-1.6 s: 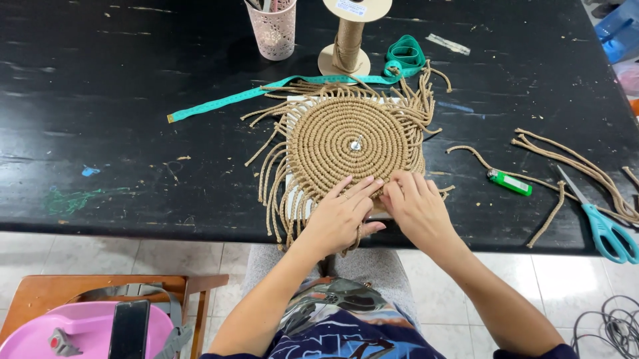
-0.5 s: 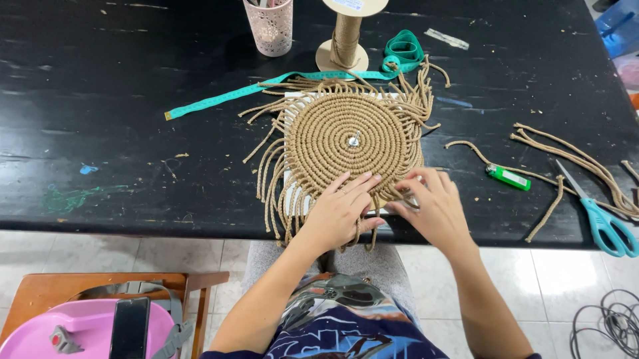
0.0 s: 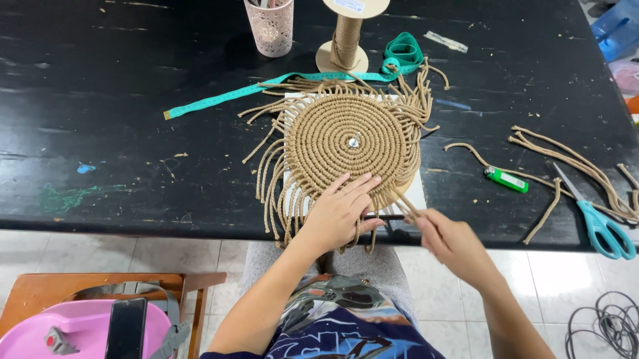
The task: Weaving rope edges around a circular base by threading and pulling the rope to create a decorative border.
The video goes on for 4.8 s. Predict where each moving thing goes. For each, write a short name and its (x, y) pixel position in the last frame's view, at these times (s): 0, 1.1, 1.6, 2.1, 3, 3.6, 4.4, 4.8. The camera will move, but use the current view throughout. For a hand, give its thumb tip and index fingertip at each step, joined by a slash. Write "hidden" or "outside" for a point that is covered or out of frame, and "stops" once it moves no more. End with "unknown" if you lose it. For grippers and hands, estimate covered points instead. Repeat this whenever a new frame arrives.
left hand: (386, 222)/(362, 212) (386, 219)/(385, 178) (385, 221)/(384, 179) (385, 224)/(385, 179) (322, 228)/(300, 178) (307, 223)/(280, 204) (309, 192)/(299, 177) (351, 193)/(333, 151)
right hand: (419, 221)/(415, 232) (410, 178)/(421, 175) (423, 293)/(414, 285) (404, 172)/(416, 173) (405, 185)/(403, 147) (367, 205)/(362, 142) (364, 180)/(371, 146) (362, 187)/(369, 152)

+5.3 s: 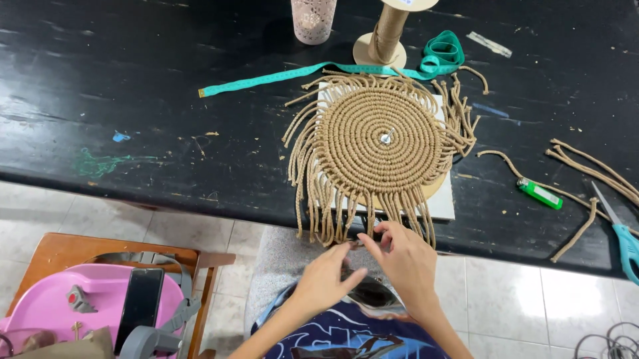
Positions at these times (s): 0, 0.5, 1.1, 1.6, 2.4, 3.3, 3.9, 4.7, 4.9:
left hand: (367, 269)/(353, 245) (379, 270)/(369, 272) (373, 255)/(388, 245) (379, 224)/(384, 231) (388, 262)/(391, 259) (386, 185)/(390, 172) (386, 205)/(377, 200) (367, 197)/(366, 191) (378, 203)/(376, 197)
right hand: (361, 235)/(379, 234) (369, 248)/(372, 244) (393, 246)/(384, 228) (395, 248)/(390, 246) (373, 237)/(375, 240) (402, 207)/(401, 202) (394, 209)/(392, 207) (399, 209)/(399, 197) (390, 215)/(387, 196)

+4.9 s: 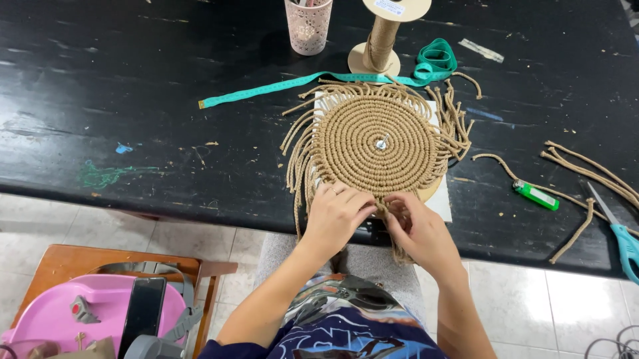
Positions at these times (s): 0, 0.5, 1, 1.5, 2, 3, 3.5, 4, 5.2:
left hand: (375, 206)/(373, 200) (365, 210)/(361, 206) (367, 212)/(360, 204) (361, 207)/(354, 205) (366, 209)/(358, 204) (353, 230)/(349, 226) (384, 196)/(389, 185) (381, 199)/(378, 194) (360, 201)/(356, 198)
right hand: (388, 218)/(384, 199) (385, 204)/(385, 200) (383, 204)/(381, 199) (375, 202)/(377, 199) (375, 201)/(375, 199) (369, 200)/(375, 200) (380, 206)/(392, 193) stops

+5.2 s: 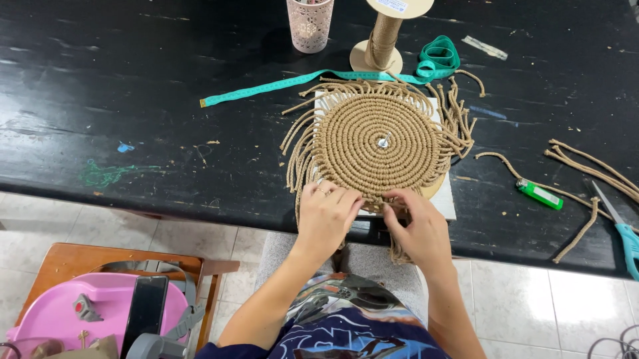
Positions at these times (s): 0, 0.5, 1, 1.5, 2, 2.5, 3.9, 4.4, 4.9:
left hand: (362, 200)/(358, 197) (367, 202)/(361, 202) (357, 208)/(351, 208) (368, 204)/(361, 204) (364, 203)/(355, 205) (373, 203)/(368, 189) (385, 241)/(395, 229) (384, 173)/(380, 161) (384, 207)/(382, 193)
right hand: (384, 208)/(385, 196) (379, 202)/(380, 198) (374, 200)/(381, 199) (375, 199)/(380, 199) (375, 200)/(374, 199) (383, 196)/(384, 194) (399, 215)/(398, 211) (397, 205)/(393, 202) (385, 214)/(388, 207)

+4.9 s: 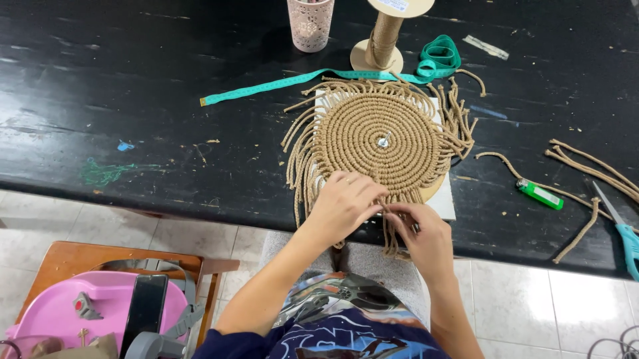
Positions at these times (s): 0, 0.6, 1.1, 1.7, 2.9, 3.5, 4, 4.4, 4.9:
left hand: (383, 207)/(382, 193) (386, 226)/(380, 205) (371, 207)/(369, 194) (366, 203)/(361, 203) (365, 205)/(360, 203) (359, 220)/(357, 210) (386, 197)/(391, 182) (381, 205)/(378, 196) (378, 210)/(370, 199)
right hand: (385, 213)/(388, 207) (388, 211)/(386, 214) (388, 217)/(388, 203) (390, 207)/(392, 202) (379, 200)/(379, 197) (373, 200)/(378, 198) (390, 199)/(387, 192) (380, 203)/(383, 197) (380, 205)/(382, 204)

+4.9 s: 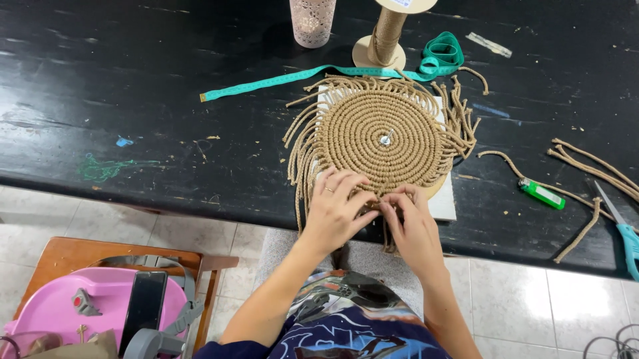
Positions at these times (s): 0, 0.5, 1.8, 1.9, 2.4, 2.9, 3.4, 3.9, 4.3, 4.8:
left hand: (380, 209)/(372, 197) (373, 206)/(369, 213) (381, 207)/(378, 200) (381, 205)/(376, 200) (378, 205)/(376, 204) (376, 201)/(374, 204) (372, 199)/(364, 206) (375, 198)/(372, 195) (371, 199)/(367, 198) (376, 197)/(372, 194)
right hand: (382, 204)/(383, 203) (380, 201)/(384, 202) (385, 202)/(384, 203) (385, 201)/(386, 201) (397, 203)/(388, 194) (380, 211)/(383, 201) (385, 205)/(389, 200) (385, 206)/(387, 192) (392, 202)/(390, 193) (388, 200)/(388, 195)

